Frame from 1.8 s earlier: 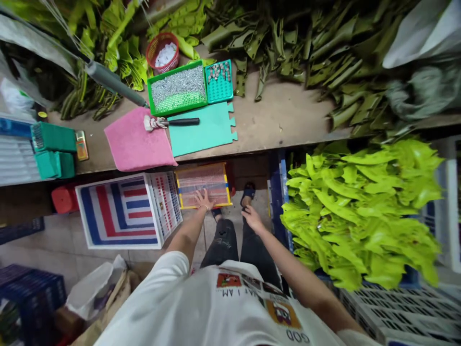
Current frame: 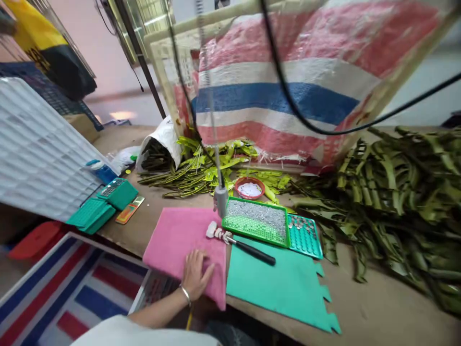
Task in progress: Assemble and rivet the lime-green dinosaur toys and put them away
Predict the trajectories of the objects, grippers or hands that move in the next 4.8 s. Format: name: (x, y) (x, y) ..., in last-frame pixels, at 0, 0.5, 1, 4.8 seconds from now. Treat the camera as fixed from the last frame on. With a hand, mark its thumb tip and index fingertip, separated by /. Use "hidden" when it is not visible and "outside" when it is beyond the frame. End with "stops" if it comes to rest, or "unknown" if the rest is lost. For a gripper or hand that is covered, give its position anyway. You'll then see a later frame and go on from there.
pink towel: (186, 248) (196, 248) (195, 250) (190, 242)
red, white and blue striped tarp: (288, 91) (288, 91) (288, 91) (237, 105)
left hand: (211, 263)/(209, 260) (185, 249)/(186, 240) (188, 253)/(187, 240) (194, 115)/(198, 113)

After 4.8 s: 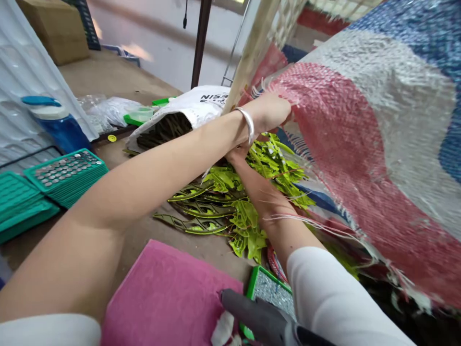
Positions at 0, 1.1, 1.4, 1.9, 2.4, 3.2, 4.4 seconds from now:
red, white and blue striped tarp: (375, 144) outside outside outside outside outside hidden
bunch of lime-green dinosaur body parts: (270, 163) (323, 242) (328, 255) (325, 258) stops
left hand: (291, 117)/(298, 118) (278, 183)/(283, 186) (254, 188)/(258, 192) (192, 204)/(193, 186) unknown
right hand: (225, 146)/(235, 133) (332, 268)/(320, 253) (346, 301)/(326, 273) outside outside outside unknown

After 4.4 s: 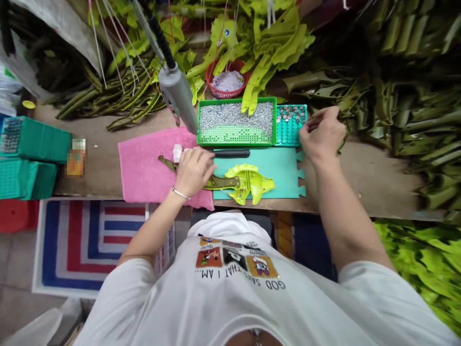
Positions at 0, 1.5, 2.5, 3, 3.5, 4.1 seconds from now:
white crate with striped lining: (97, 248) (97, 248) (109, 241) (115, 237) (122, 241) (115, 244)
lime-green dinosaur half with olive tail: (229, 182) (223, 177) (235, 181) (240, 179) (225, 181) (222, 177)
left hand: (216, 168)/(214, 158) (231, 174)/(230, 171) unknown

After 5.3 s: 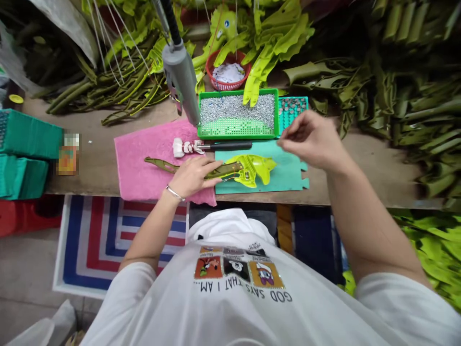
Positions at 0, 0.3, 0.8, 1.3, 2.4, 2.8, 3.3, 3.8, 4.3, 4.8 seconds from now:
left hand: (220, 179)/(221, 162) (220, 181)/(223, 164) (220, 184)/(222, 168) (235, 180)/(231, 167) (238, 182)/(238, 180) (239, 185)/(237, 181) (236, 186)/(235, 176) (234, 192)/(241, 184) (230, 194)/(242, 189) (233, 199)/(244, 191)
right hand: (274, 145)/(289, 134) (249, 182)/(255, 175) (246, 187)/(246, 193) (258, 186)/(257, 188) (239, 188)/(240, 174) (244, 183)/(243, 178) (245, 185)/(244, 177) (246, 189)/(249, 179) (252, 192)/(249, 185) (256, 193)/(254, 186)

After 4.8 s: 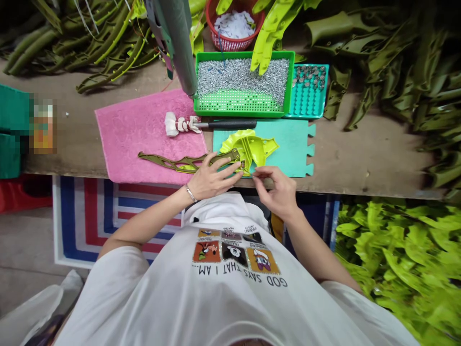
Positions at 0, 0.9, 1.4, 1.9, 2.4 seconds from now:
right hand: (255, 178)/(254, 171) (250, 171)/(254, 170) stops

